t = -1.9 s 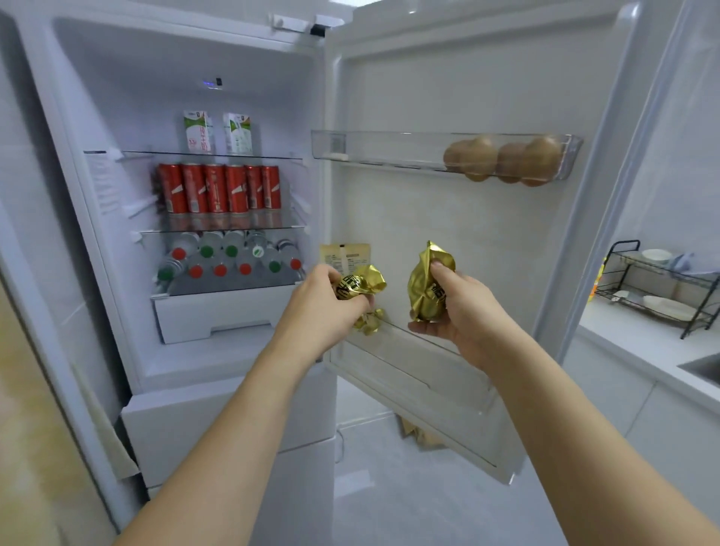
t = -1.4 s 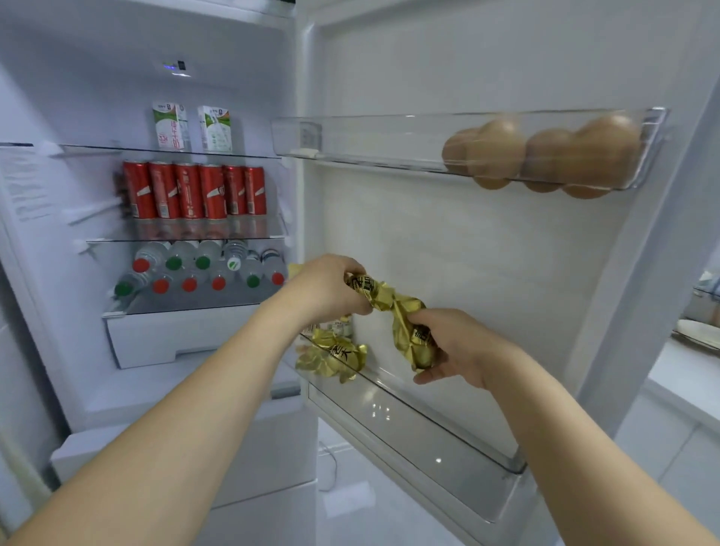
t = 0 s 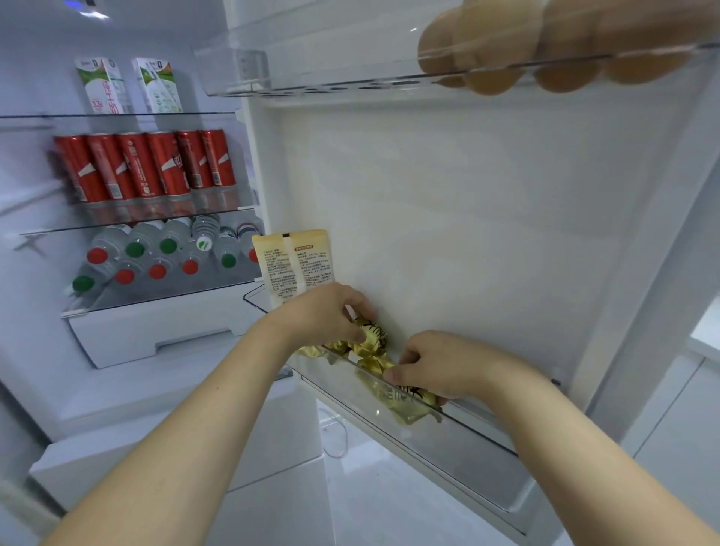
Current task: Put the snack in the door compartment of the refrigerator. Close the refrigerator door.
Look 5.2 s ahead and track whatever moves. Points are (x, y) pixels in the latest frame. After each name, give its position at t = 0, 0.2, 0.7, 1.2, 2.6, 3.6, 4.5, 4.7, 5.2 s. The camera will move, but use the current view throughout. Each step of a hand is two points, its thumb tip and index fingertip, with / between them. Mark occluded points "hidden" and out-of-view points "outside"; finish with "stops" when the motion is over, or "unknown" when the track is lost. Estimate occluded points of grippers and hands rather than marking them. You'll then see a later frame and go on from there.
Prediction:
gold foil snack packet: (368, 338) (370, 340) (370, 339) (374, 340) (335, 342) hidden hidden hidden hidden
gold foil snack packet: (401, 392) (400, 394) (373, 390) (371, 383) hidden hidden hidden hidden hidden
left hand: (367, 337)/(377, 318) (366, 339)/(377, 317) (368, 335)/(378, 317) (368, 331)/(377, 314) (89, 312)/(78, 272) outside unknown
right hand: (382, 371)/(405, 375) (380, 371)/(405, 376) (369, 385)/(396, 385) (377, 394)/(409, 386) (130, 329)/(170, 280) outside unknown

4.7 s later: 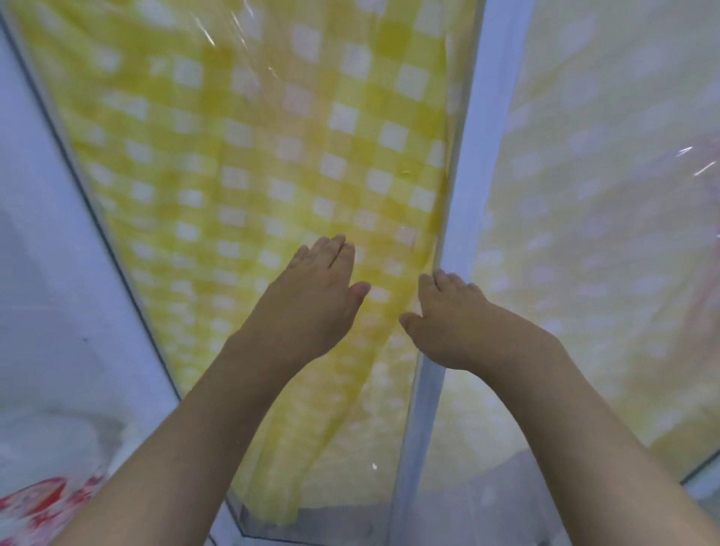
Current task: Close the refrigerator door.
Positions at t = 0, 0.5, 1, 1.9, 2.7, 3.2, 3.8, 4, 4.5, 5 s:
left hand: (365, 278)/(348, 235) (190, 280)/(173, 239) outside outside outside outside outside outside outside outside
right hand: (402, 306)/(424, 272) (226, 294)/(250, 252) outside/(25, 282) outside outside outside outside outside outside outside

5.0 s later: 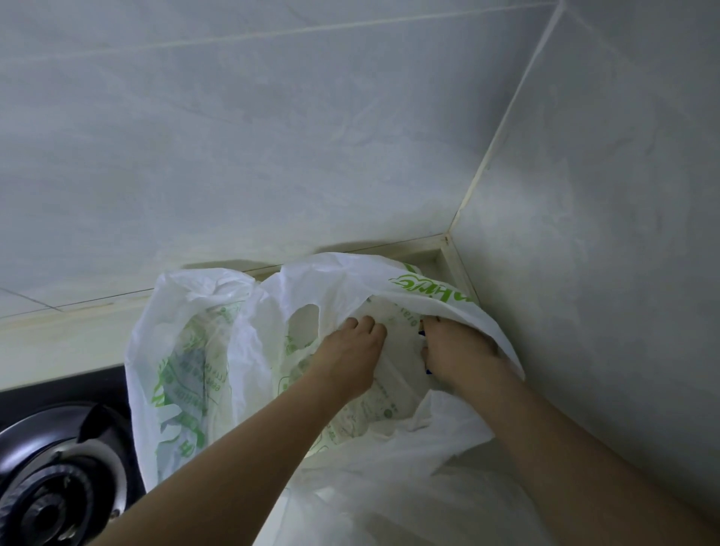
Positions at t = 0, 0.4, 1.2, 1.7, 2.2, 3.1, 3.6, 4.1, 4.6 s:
small blue and yellow snack packet: (384, 346) (364, 358) (361, 353) (358, 348) (123, 481) hidden hidden hidden hidden
small blue, red and yellow snack packet: (424, 338) (417, 344) (421, 363) (407, 347) (339, 359) outside hidden hidden hidden
left hand: (366, 353)/(378, 335) (369, 358)/(364, 330) (350, 362)/(352, 354) (350, 352)/(348, 354) (173, 434)/(119, 485) unknown
right hand: (428, 342)/(428, 317) (421, 340)/(425, 324) (435, 359)/(437, 349) (415, 359)/(419, 359) (322, 426)/(336, 391) unknown

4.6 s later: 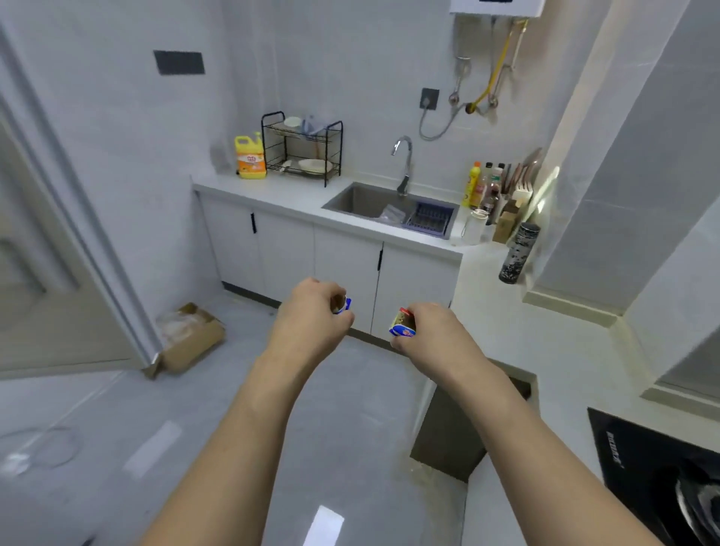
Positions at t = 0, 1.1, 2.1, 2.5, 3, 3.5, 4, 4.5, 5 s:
small blue and yellow snack packet: (341, 304) outside outside outside outside outside outside outside outside
small blue, red and yellow snack packet: (403, 323) outside outside outside outside outside outside outside outside
left hand: (347, 304)/(344, 290) outside outside outside outside outside outside outside outside
right hand: (394, 334)/(406, 330) outside outside outside outside outside outside outside outside

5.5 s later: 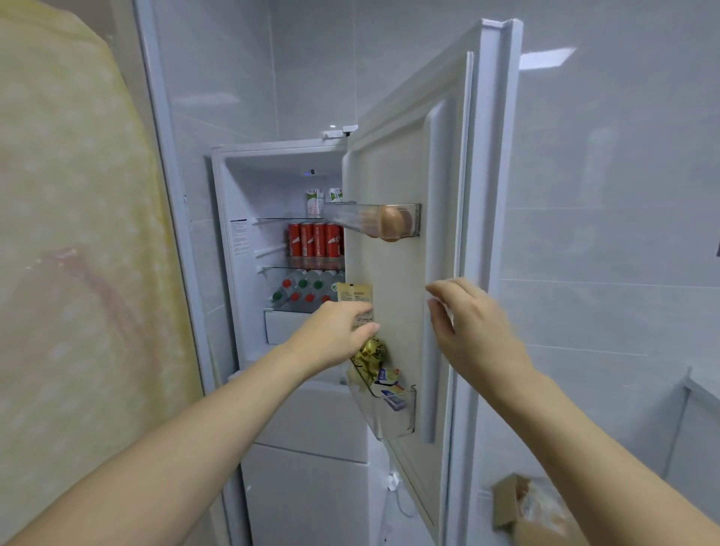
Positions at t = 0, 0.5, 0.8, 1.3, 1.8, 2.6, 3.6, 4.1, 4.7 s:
white refrigerator door: (411, 276) (416, 273) (409, 275) (363, 271) (333, 265) (294, 258) (296, 262) (301, 259) (321, 251)
left hand: (379, 321)/(373, 299) (434, 296)/(420, 297) (427, 294)/(406, 320) (346, 266)/(333, 251) (286, 253)/(253, 209) (190, 259)/(168, 211) (207, 234)/(161, 212) (206, 226)/(173, 211) (226, 220)/(205, 209)
right hand: (436, 302)/(429, 288) (485, 275)/(503, 248) (477, 278)/(481, 259) (399, 287)/(398, 258) (310, 286)/(315, 246) (230, 261)/(237, 225) (227, 243)/(231, 214) (232, 238)/(234, 213) (254, 231)/(252, 210)

